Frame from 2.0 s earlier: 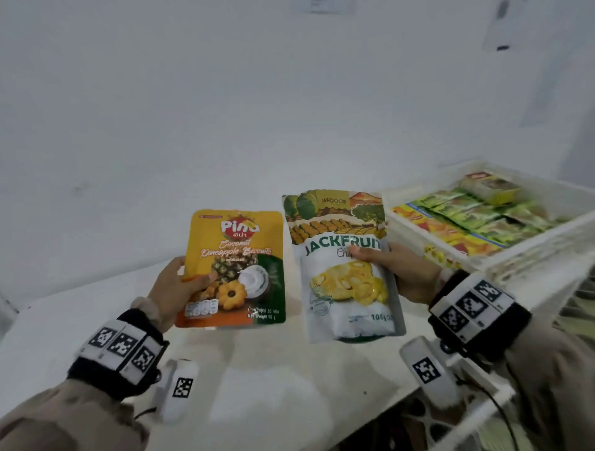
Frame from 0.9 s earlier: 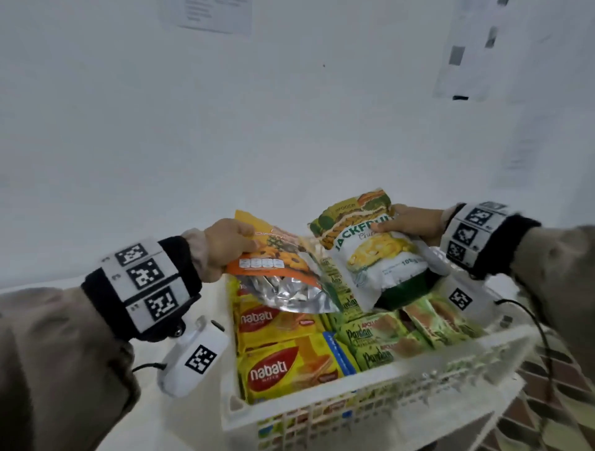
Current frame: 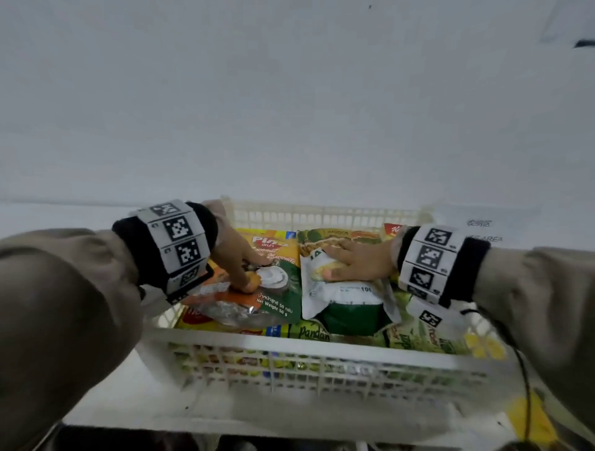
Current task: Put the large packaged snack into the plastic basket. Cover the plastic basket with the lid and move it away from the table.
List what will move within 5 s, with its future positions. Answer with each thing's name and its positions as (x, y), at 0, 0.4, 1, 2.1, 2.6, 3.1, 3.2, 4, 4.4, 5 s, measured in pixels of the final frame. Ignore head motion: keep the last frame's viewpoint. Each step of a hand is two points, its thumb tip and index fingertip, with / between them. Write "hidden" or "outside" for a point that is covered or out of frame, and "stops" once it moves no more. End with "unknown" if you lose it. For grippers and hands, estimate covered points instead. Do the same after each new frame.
orange Pino biscuit pouch: (253, 274) (15, 209) stops
jackfruit chips pouch: (344, 281) (64, 205) stops
white plastic basket: (325, 312) (325, 312) (328, 313) (55, 296) (59, 253) (77, 235) (76, 235) stops
left hand: (255, 283)/(269, 256) (226, 219)/(222, 206) (191, 275)/(176, 275) outside outside outside outside outside (127, 303)/(157, 282) (203, 284)/(190, 287)
right hand: (322, 276)/(323, 246) (370, 221)/(362, 194) (452, 276)/(481, 283) (182, 249)/(187, 252) (149, 217)/(164, 224) (157, 204)/(156, 204) (155, 204)/(157, 206) (149, 260)/(159, 261) (229, 296)/(248, 274) (294, 313)/(306, 299)

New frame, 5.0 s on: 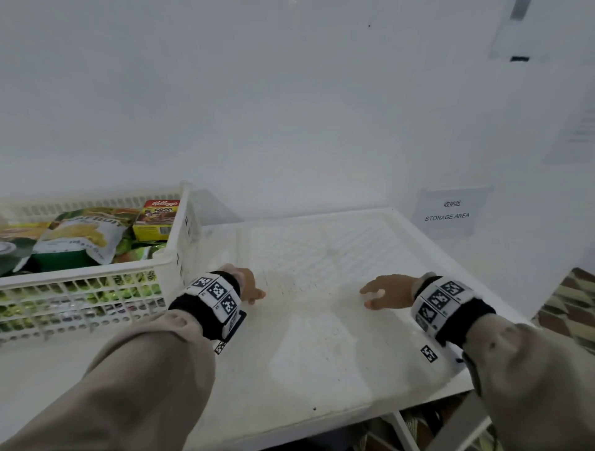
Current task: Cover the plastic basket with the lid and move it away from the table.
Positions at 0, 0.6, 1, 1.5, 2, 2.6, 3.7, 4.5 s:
white plastic basket: (93, 268) (93, 268) (93, 268) (93, 268) (93, 268) (93, 268) (151, 340) (568, 408)
translucent lattice basket lid: (325, 265) (332, 269) (292, 244) (79, 238) (64, 241) (71, 240) (129, 282) (590, 344)
left hand: (266, 294)/(247, 301) (244, 300)/(227, 286) (161, 250)/(151, 245) outside outside outside outside (403, 261)/(378, 269)
right hand: (364, 301)/(362, 287) (432, 283)/(451, 276) (407, 271)/(425, 281) (207, 233)/(223, 244) (170, 227)/(185, 235) (168, 207)/(189, 222) (208, 276)/(258, 294) outside

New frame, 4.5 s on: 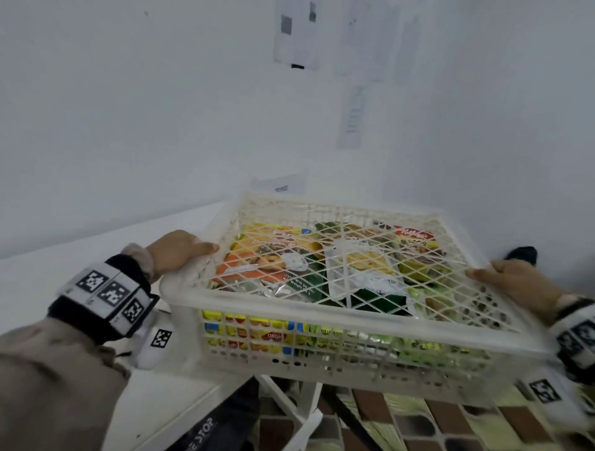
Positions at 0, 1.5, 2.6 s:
white plastic basket: (349, 321) (377, 230) (312, 283)
translucent lattice basket lid: (346, 272) (367, 239) (308, 288)
left hand: (214, 248)/(186, 263) (329, 244)/(320, 253) (279, 316)/(280, 315)
right hand: (463, 272)/(480, 292) (403, 227)/(411, 228) (330, 271)/(339, 274)

